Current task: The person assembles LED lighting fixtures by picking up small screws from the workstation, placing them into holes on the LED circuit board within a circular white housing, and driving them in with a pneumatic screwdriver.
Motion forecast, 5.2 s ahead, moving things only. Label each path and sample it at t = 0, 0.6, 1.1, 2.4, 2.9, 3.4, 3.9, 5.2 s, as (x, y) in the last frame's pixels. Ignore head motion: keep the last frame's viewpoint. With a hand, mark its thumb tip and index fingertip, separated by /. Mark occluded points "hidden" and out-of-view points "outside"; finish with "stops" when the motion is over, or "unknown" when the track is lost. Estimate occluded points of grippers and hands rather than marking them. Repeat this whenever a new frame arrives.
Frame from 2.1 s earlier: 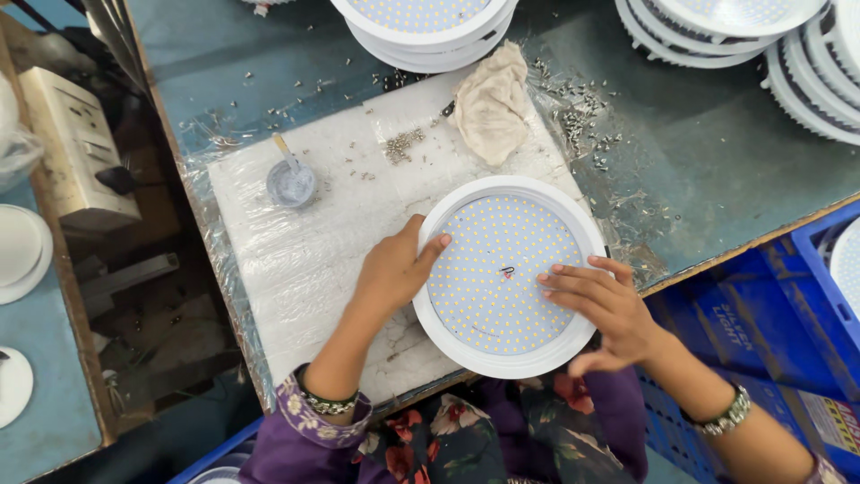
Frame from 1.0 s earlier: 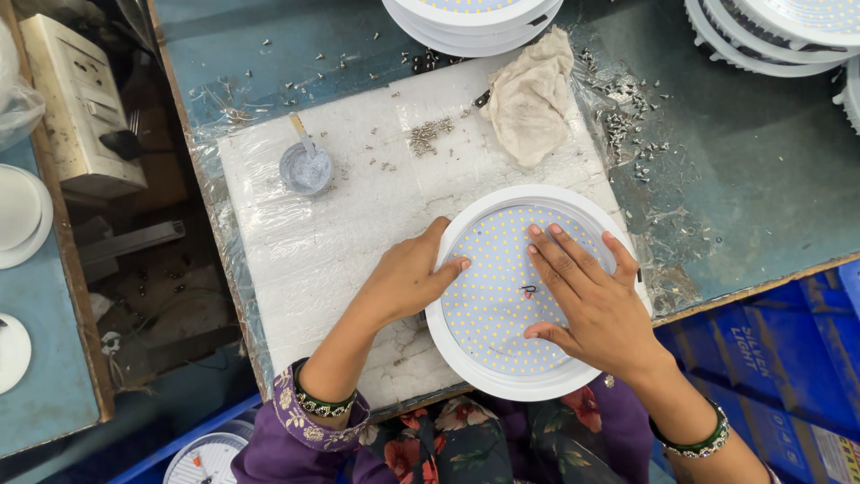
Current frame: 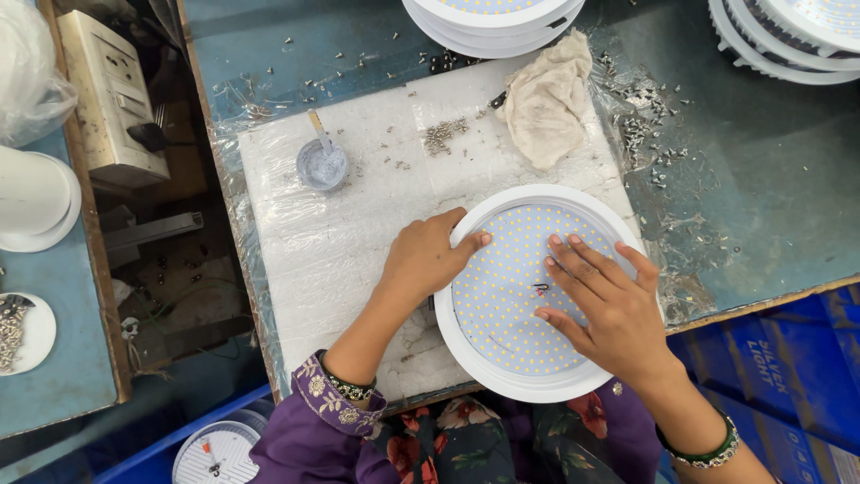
round white housing with LED board: (542, 293) (545, 290) (546, 290) (546, 289) (547, 290) (546, 287) (546, 291) (523, 287)
left hand: (489, 237)/(469, 237) (485, 257)/(476, 233) (482, 257)/(474, 233) (481, 256)/(473, 232) (483, 253)/(471, 234) (481, 252)/(470, 237) (482, 253)/(469, 236) (475, 263)/(454, 207)
right hand: (539, 311)/(549, 264) (531, 336)/(552, 256) (540, 350)/(536, 253) (560, 356)/(519, 254) (567, 352)/(511, 251) (567, 349)/(510, 253) (567, 354)/(520, 258) (550, 329)/(555, 272)

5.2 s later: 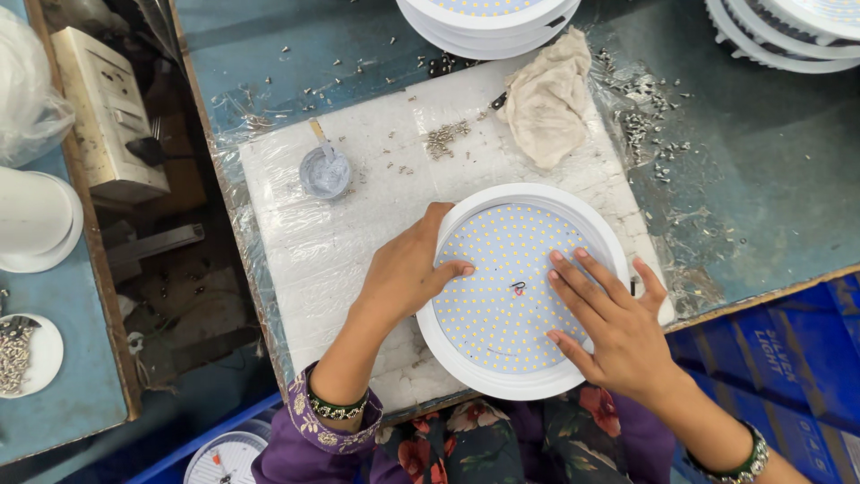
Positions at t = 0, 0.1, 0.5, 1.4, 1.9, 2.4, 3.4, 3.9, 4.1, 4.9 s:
left hand: (473, 268)/(450, 213) (474, 268)/(449, 213) (475, 268)/(448, 213) (474, 296)/(448, 204) (474, 292)/(446, 202) (475, 295)/(448, 203) (475, 292)/(449, 205) (475, 290)/(450, 204) (475, 289)/(448, 202) (444, 168)/(440, 125)
right hand: (551, 332)/(552, 274) (550, 329)/(552, 274) (548, 329)/(552, 273) (547, 349)/(544, 295) (546, 347)/(543, 296) stops

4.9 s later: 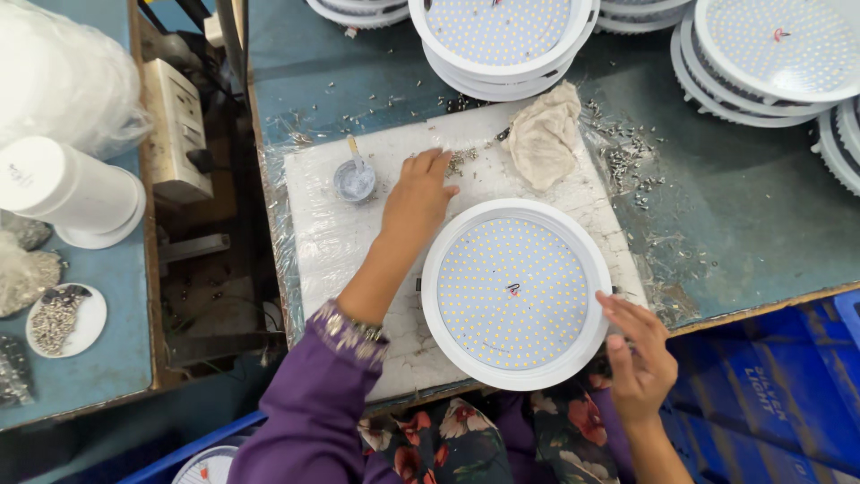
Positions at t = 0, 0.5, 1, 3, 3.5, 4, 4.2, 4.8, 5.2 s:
green powered screwdriver: hidden outside outside hidden (773, 154) (774, 200) (784, 212) (818, 236) (817, 229)
bunch of small screws: hidden (462, 154) (501, 229) (497, 233) (496, 243) stops
left hand: (455, 192)/(455, 156) (460, 158)/(466, 153) (504, 234)/(509, 228) (483, 223)/(500, 213) (471, 250)/(479, 245) (451, 194)/(455, 185) (456, 184)/(453, 177) (471, 169)/(466, 162) (460, 162)/(461, 156)
right hand: (608, 332)/(605, 309) (664, 333)/(644, 306) (665, 334)/(646, 305) unknown

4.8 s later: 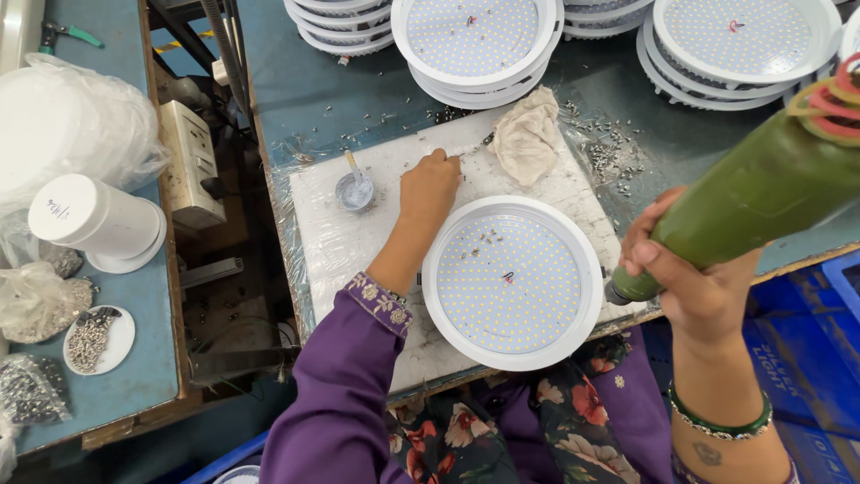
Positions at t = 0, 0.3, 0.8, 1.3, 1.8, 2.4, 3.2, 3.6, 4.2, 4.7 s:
green powered screwdriver: (746, 195) (744, 190) (717, 172) (715, 185) (708, 193) (676, 202) (662, 211) (656, 205) stops
small metal screw: hidden hidden (535, 270) (529, 274) (524, 273) (522, 268) (513, 265) stops
left hand: (456, 178)/(451, 172) (445, 173)/(446, 168) (531, 272)/(531, 250) (524, 273)/(522, 237) (520, 270)/(520, 235) (520, 270)/(518, 211) (500, 269)/(519, 216) (501, 264)/(515, 214) (511, 263)/(514, 215) (508, 268)/(516, 220)
right hand: (643, 247)/(657, 221) (638, 244)/(651, 218) (595, 220)/(608, 195) (588, 222)/(596, 196) (587, 227)/(594, 202) (566, 230)/(577, 208) (551, 223)/(567, 207) (532, 212)/(554, 203) stops

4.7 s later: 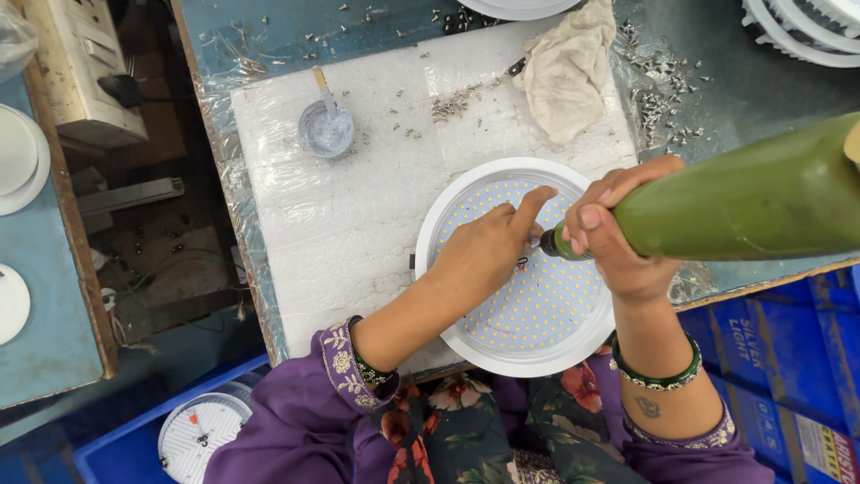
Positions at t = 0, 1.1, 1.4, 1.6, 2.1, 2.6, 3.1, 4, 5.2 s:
green powered screwdriver: (732, 202) (800, 217) (833, 240) (828, 225) (816, 227) (790, 226) (767, 236) (684, 190) (646, 153)
small metal screw: hidden hidden hidden hidden hidden (515, 271) (515, 272) (499, 244) (497, 240)
left hand: (526, 246)/(547, 190) (480, 144)/(475, 121) (489, 159)/(481, 142) (489, 235)/(490, 221) (489, 244)/(495, 233) (511, 284)/(505, 248) (511, 282)/(502, 242) (492, 247)/(497, 212) (491, 238)/(490, 208)
right hand: (585, 203)/(616, 199) (660, 219)/(693, 214) (674, 246)/(705, 241) (656, 245)/(687, 237) (630, 249)/(657, 238) (604, 244)/(635, 226) (605, 249)/(633, 235) (543, 206)/(565, 194) (516, 189)/(535, 183)

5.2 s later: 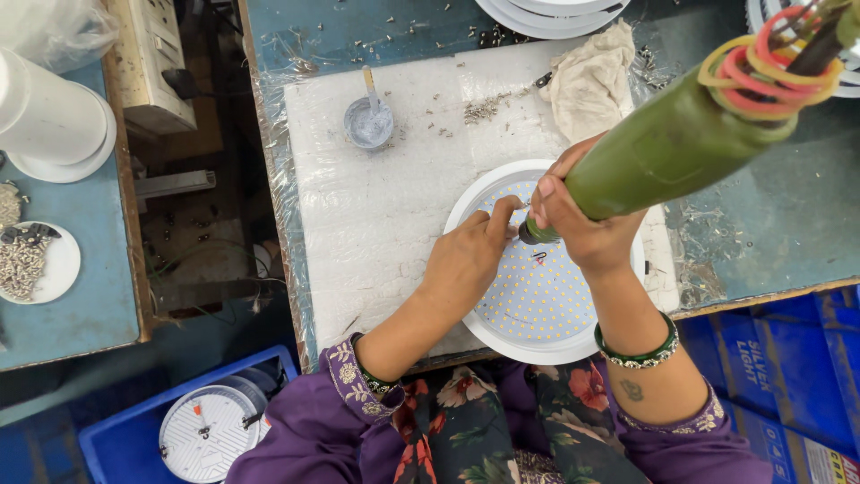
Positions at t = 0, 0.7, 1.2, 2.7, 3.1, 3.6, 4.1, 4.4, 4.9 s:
green powered screwdriver: (665, 148) (771, 152) (832, 189) (752, 249) (749, 253) (741, 265) (736, 255) (730, 246) (732, 249)
left hand: (513, 232)/(514, 203) (504, 232)/(511, 213) (509, 220)/(514, 211) (561, 279)/(576, 241) (559, 279)/(578, 241) (550, 275)/(574, 236) (558, 301)/(571, 251) (559, 382)/(573, 316) (545, 343)/(567, 314)
right hand: (545, 179)/(563, 173) (605, 187)/(629, 181) (663, 221)/(686, 212) (629, 248)/(653, 239) (623, 248)/(648, 240) (614, 252)/(644, 245) (613, 248)/(639, 240) (607, 247)/(633, 239) (606, 247)/(634, 239)

